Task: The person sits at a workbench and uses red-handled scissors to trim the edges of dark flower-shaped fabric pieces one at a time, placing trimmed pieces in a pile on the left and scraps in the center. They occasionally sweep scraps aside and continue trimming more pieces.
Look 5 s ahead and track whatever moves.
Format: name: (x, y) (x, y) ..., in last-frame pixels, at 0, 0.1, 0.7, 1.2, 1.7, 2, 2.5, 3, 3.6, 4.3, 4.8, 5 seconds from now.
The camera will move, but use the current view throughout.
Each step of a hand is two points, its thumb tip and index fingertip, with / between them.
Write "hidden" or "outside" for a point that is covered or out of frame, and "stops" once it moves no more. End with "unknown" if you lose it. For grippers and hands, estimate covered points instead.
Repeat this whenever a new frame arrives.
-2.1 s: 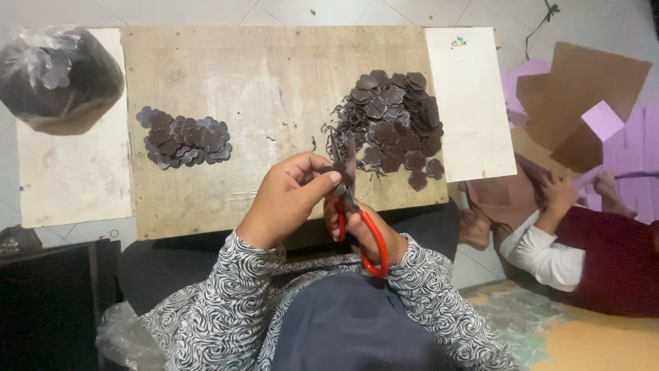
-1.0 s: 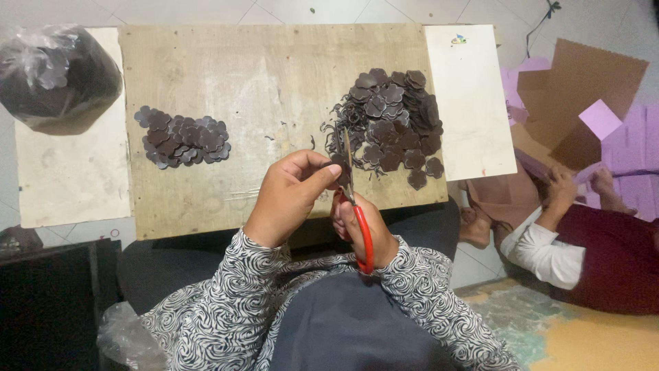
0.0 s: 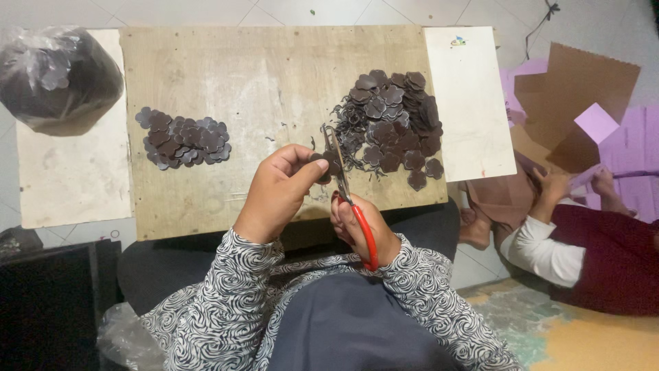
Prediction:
red-handled scissors: (345, 196) (345, 196) (341, 195) (342, 194) (341, 195) (339, 196) (342, 193) (377, 178) (428, 166) stops
dark flower-shaped fabric piece: (325, 167) (324, 167) (317, 163) (314, 158) (310, 157) (308, 156) (302, 154) hidden hidden hidden hidden hidden
dark flower-shaped fabric piece: hidden hidden hidden hidden hidden hidden hidden hidden hidden hidden (354, 130) (330, 122)
pile of thin dark fabric scraps: (347, 132) (347, 132) (347, 132) (347, 132) (347, 132) (347, 132) (347, 132) (347, 132) (347, 132) (351, 120) (355, 109) (366, 120)
left hand: (322, 164)/(323, 164) (320, 164)/(322, 164) (315, 162)/(316, 160) (314, 159)/(315, 156) (313, 159)/(311, 153) (308, 157)/(310, 152) (302, 158)/(304, 149) (210, 144)/(153, 134) (331, 200)/(283, 151) (398, 141)/(386, 118) (359, 124)/(354, 122) (325, 129)/(321, 129)
right hand: (344, 204)/(340, 222) (344, 203)/(340, 223) (342, 202)/(339, 223) (341, 201)/(340, 222) (340, 204)/(335, 221) (340, 204)/(334, 222) (339, 201)/(337, 221) (372, 183)/(365, 200) (426, 168)/(409, 181) (432, 165)/(414, 178) (425, 163)/(410, 175) (425, 162)/(409, 175)

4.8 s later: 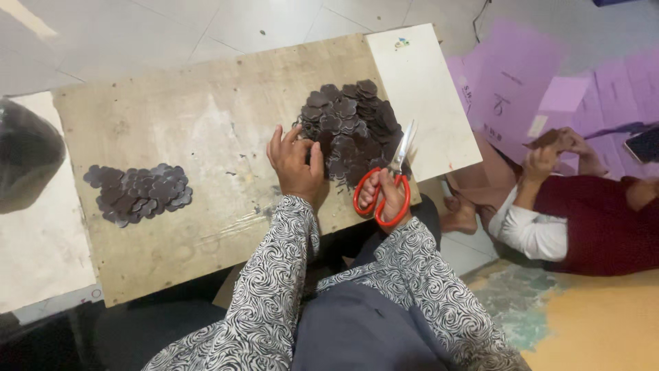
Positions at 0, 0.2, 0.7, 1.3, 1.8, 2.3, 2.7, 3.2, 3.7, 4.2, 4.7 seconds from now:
red-handled scissors: (393, 172) (393, 170) (397, 170) (372, 169) (331, 176) (378, 181) (379, 183) (335, 216) (330, 223) stops
dark flower-shaped fabric piece: (312, 150) (287, 148) (280, 171) (296, 161) (310, 181) (304, 202) (328, 196) (291, 169) (296, 176) stops
pile of thin dark fabric scraps: (305, 134) (314, 144) stops
left hand: (316, 144)/(311, 143) (283, 156)/(279, 156) (286, 181)/(260, 162) (288, 170)/(289, 159) (291, 177)/(305, 153) (270, 175)/(321, 156) (313, 198)/(323, 181) (291, 181)/(285, 173) (300, 189)/(293, 181) (305, 191)/(297, 188) (303, 190)/(295, 189)
right hand: (388, 170)/(376, 184) (387, 169)/(375, 183) (390, 168)/(379, 182) (352, 176)/(344, 192) (319, 193)/(331, 185) (346, 201)/(360, 199) (339, 203)/(356, 200) (317, 240)/(318, 224) (318, 244)/(310, 234) (324, 244)/(315, 241) (325, 235)/(315, 245)

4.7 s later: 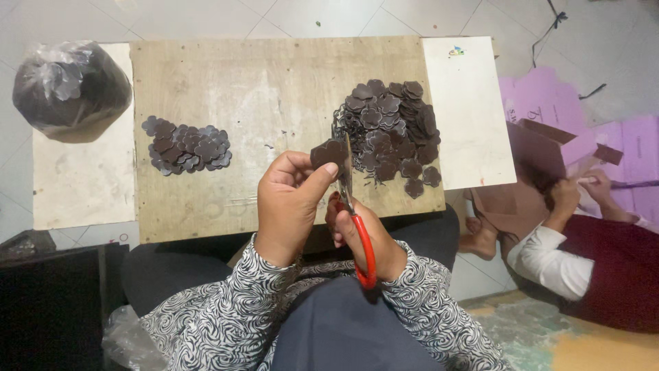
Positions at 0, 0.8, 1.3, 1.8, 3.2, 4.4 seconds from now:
dark flower-shaped fabric piece: (328, 158) (320, 160) (328, 166) (330, 173) (333, 182) (333, 184)
left hand: (330, 167)/(324, 165) (321, 168)/(314, 163) (325, 176)/(319, 172) (332, 182)/(330, 179) (329, 178)/(333, 177) (333, 184)/(334, 185)
right hand: (342, 212)/(331, 222) (340, 215)/(335, 227) (340, 225)/(333, 230) (349, 220)/(337, 232) (350, 223)/(336, 230) (351, 225)/(341, 237)

